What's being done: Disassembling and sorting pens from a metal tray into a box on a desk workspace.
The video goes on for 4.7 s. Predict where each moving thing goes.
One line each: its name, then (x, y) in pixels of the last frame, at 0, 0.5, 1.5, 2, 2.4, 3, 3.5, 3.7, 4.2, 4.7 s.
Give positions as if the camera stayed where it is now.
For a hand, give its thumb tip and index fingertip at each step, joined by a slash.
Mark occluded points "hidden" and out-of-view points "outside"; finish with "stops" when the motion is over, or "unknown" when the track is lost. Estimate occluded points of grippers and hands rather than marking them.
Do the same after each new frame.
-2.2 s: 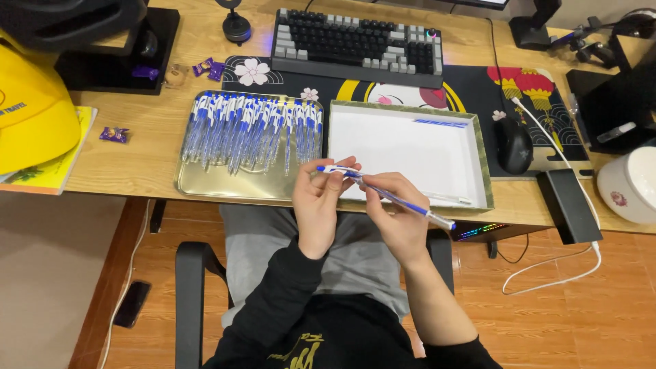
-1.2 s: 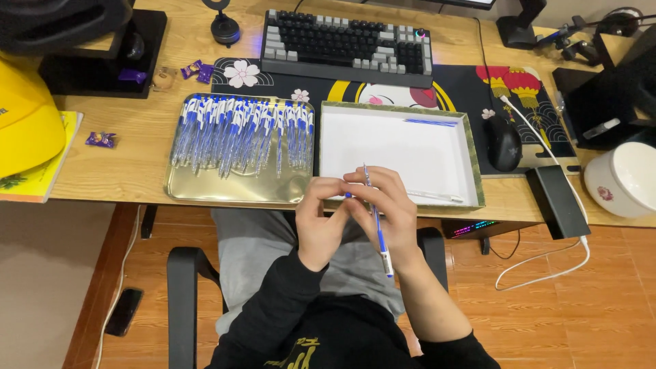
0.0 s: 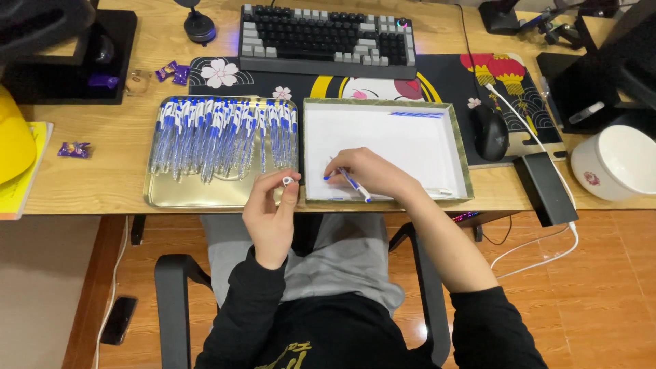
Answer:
blue and white ballpoint pen: (355, 184) (353, 190) (432, 133) (405, 152) (346, 109) (321, 113) (328, 128) (341, 169) (416, 135) (421, 143)
clear pen barrel with white clip: (286, 182) (273, 174) (396, 87) (360, 116) (321, 103) (310, 94) (300, 90) (293, 134) (409, 114) (416, 123)
blue pen plunger: (328, 177) (322, 196) (329, 197) stops
blue ink refill: hidden hidden (351, 153) (341, 154) (285, 179) (278, 172) (270, 169) (299, 164) (401, 112) (407, 113)
left hand: (296, 180)/(291, 171) (281, 175)/(274, 164) (341, 171)/(345, 158) (332, 175)/(335, 162) (287, 197)/(287, 182) (280, 194)/(281, 180) (284, 187)/(287, 176) (305, 171)/(307, 162) (298, 201)/(312, 195) (313, 211)/(326, 209)
right hand: (327, 183)/(326, 176) (318, 193)/(310, 187) (393, 93)/(386, 85) (352, 134)/(352, 132) (322, 112)/(325, 115) (306, 99)/(305, 116) (299, 101)/(296, 109) (294, 149)/(288, 144) (418, 120)/(408, 120) (414, 128)/(412, 123)

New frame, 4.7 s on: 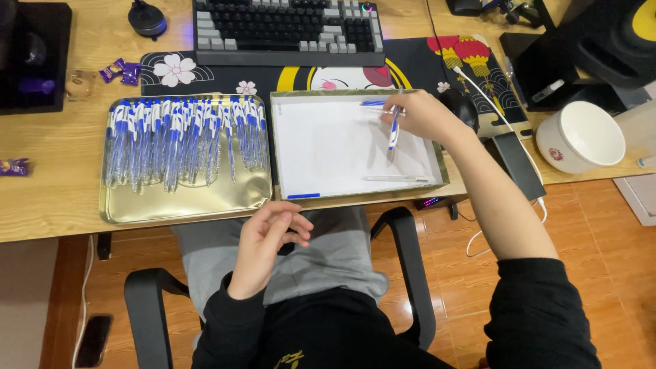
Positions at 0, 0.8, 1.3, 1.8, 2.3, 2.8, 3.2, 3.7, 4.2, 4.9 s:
blue and white ballpoint pen: (394, 133) (393, 143) (388, 156) (412, 167) (410, 176) (406, 142) (382, 169) (374, 187) (362, 211) (387, 226)
clear pen barrel with white clip: (387, 113) (392, 154) (366, 161) (389, 165) (397, 184) (401, 179) stops
clear pen barrel with white clip: hidden hidden hidden hidden hidden hidden (216, 138) (223, 155) (323, 205) (297, 194)
blue pen plunger: hidden hidden hidden hidden hidden hidden hidden hidden (329, 181) (266, 180)
left hand: (288, 214)/(302, 210) (293, 217)/(307, 215) (285, 218)/(299, 216) (278, 219)/(292, 215) (266, 216)/(281, 211) (218, 158)/(216, 151) (226, 164)/(214, 160) (226, 173)/(220, 157) (317, 228)/(325, 213) (284, 190)/(285, 176)
right hand: (386, 118)/(384, 113) (395, 146)/(387, 138) (382, 149)/(367, 148) (415, 169)/(400, 167) (404, 187)/(400, 181) (389, 140)/(388, 128) (359, 166)/(354, 154) (346, 176)/(338, 165) (329, 192)/(324, 179) (362, 187)/(323, 190)

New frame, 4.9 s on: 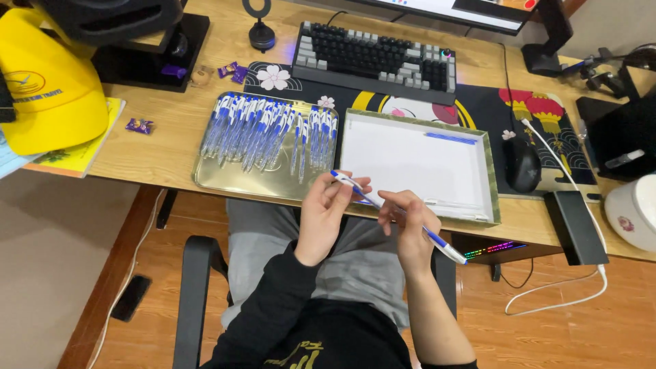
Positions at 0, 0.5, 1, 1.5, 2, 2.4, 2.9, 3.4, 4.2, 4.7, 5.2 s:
blue and white ballpoint pen: (436, 239) (408, 230) (416, 233) (397, 238) (489, 216) (377, 191) (380, 196) (381, 234) (477, 166) (417, 173) (381, 118)
clear pen barrel with white clip: (359, 192) (364, 186) (369, 189) (369, 201) (357, 205) (340, 209) (348, 236) (365, 208) (451, 109) (375, 141) (361, 111)
blue pen plunger: (335, 173) (337, 182) (339, 187) (362, 198) (441, 180) (352, 185) (353, 198) (355, 199) stops
blue ink refill: hidden hidden hidden hidden hidden hidden hidden hidden (377, 182) (357, 179) (345, 164)
left hand: (349, 185)/(351, 174) (356, 187)/(354, 175) (359, 191)/(356, 178) (370, 207)/(361, 192) (358, 211)/(356, 195) (343, 204)/(339, 189) (338, 204)/(346, 194) (331, 197)/(339, 198) (358, 210)/(365, 209) (347, 201)/(354, 203) (335, 198)/(341, 199)
right hand: (419, 197)/(381, 194) (373, 199)/(372, 193) (378, 198)/(374, 193) (364, 202)/(361, 189) (458, 174)/(445, 168) (355, 185)/(354, 176) (350, 188)/(344, 182) (344, 208)/(341, 196) (439, 113)/(407, 108) (366, 155)/(363, 156) (361, 123)/(365, 131)

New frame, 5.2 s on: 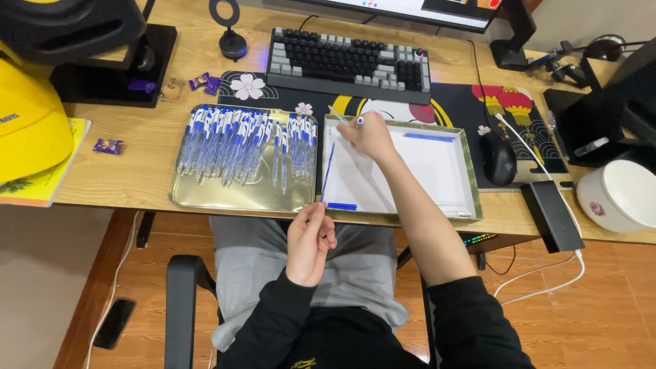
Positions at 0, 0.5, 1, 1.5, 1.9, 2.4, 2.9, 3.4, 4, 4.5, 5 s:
blue and white ballpoint pen: (360, 122) (352, 126) (347, 133) (358, 202) (417, 159) (440, 156) (442, 154) (446, 194) (451, 192) (466, 215) (466, 253)
clear pen barrel with white clip: (340, 117) (342, 105) (339, 102) (333, 181) (399, 134) (431, 132) (431, 131) (433, 201) (440, 198) stops
blue ink refill: (328, 172) (324, 172) (320, 179) (320, 185) (387, 134) (422, 139) (423, 137) hidden hidden hidden hidden
left hand: (320, 207)/(326, 207) (317, 206)/(323, 207) (316, 205)/(321, 206) (328, 202)/(333, 206) (304, 209)/(317, 194) (266, 197)/(278, 181) (264, 199)/(277, 190) (267, 200)/(281, 194) (256, 152)/(267, 153) (291, 169)/(289, 162) (289, 173)/(284, 162)
right hand: (340, 128)/(345, 136) (338, 115)/(336, 130) (337, 115)/(338, 129) (314, 192)/(310, 177) (402, 144)/(400, 140) (439, 145)/(436, 137) (431, 145)/(432, 137) (437, 196)/(430, 190) (435, 192)/(435, 185) (425, 192)/(404, 185) (438, 313)/(444, 333)

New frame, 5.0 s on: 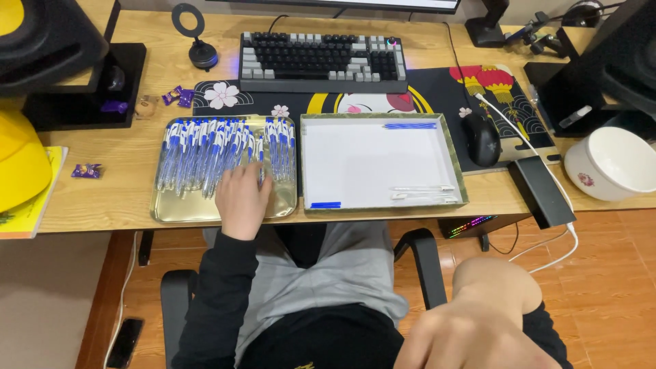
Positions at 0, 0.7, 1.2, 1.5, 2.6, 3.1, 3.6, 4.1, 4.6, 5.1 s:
blue and white ballpoint pen: (435, 243) (433, 323) (372, 224) (372, 232) (370, 233) (368, 228) (367, 238) (406, 218) (416, 215) (406, 203)
clear pen barrel with white clip: (258, 160) (253, 156) (322, 212) (331, 204) (330, 194) (323, 192) (326, 206) (381, 181) (391, 174) (383, 166)
blue pen plunger: hidden hidden hidden (332, 194) (293, 200) (293, 201) (300, 198) (325, 166) (335, 206) (334, 204)
left hand: (268, 178)/(262, 168) (248, 175)/(244, 163) (312, 226)/(321, 208) (319, 209)/(332, 194) (304, 196)/(311, 186) (305, 197)/(308, 186) (305, 196)/(310, 188) (326, 168)/(325, 162) (339, 205)/(324, 205) (333, 202)/(321, 202)
right hand: (425, 304)/(435, 323) (409, 298)/(388, 329) (343, 192)/(336, 197) (348, 198)/(330, 188) (331, 207)/(331, 200) (325, 202)/(323, 197) (327, 210)/(326, 209) (382, 185)/(382, 185) (393, 180)/(394, 180) (387, 175)/(386, 168)

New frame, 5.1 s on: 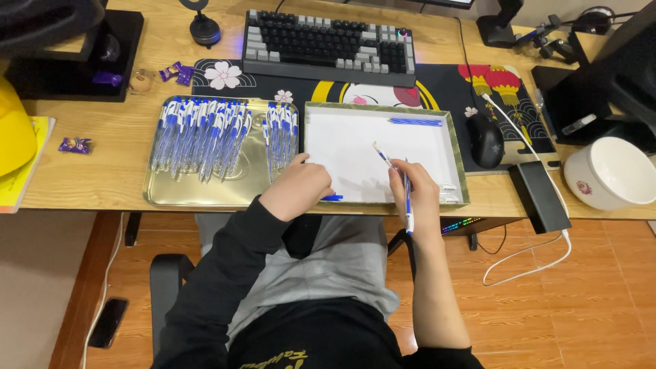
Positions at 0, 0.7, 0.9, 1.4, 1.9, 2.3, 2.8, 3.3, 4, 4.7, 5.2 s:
blue and white ballpoint pen: (408, 200) (416, 188) (397, 168) (443, 133) (343, 124) (325, 130) (313, 135) (309, 135) (393, 189) (417, 149) (416, 167)
clear pen barrel with white clip: (387, 161) (361, 134) (356, 130) (412, 93) (333, 109) (317, 115) (308, 112) (306, 108) (357, 151) (409, 126) (423, 149)
blue pen plunger: (333, 196) hidden hidden hidden (320, 190) stops
blue ink refill: hidden hidden hidden (349, 137) (338, 188) (344, 201) (346, 208) (347, 211) (340, 158) (403, 123) (416, 125)
left hand: (333, 194)/(321, 194) (363, 150)/(362, 170) (364, 148)/(367, 165) (350, 149)/(361, 169) (335, 201)/(349, 208) (341, 214)/(351, 225) (343, 219)/(352, 231) (344, 222)/(354, 234) (346, 174)/(347, 199) (355, 153)/(338, 129) (351, 147)/(323, 119)
right hand: (391, 170)/(391, 163) (384, 143)/(374, 129) (353, 132)/(349, 124) (404, 90)/(400, 89) (330, 120)/(336, 122) (319, 125)/(319, 131) (310, 132)/(315, 126) (308, 124)/(308, 118) (338, 164)/(337, 165) (423, 130)/(414, 125) (415, 161)/(410, 156)

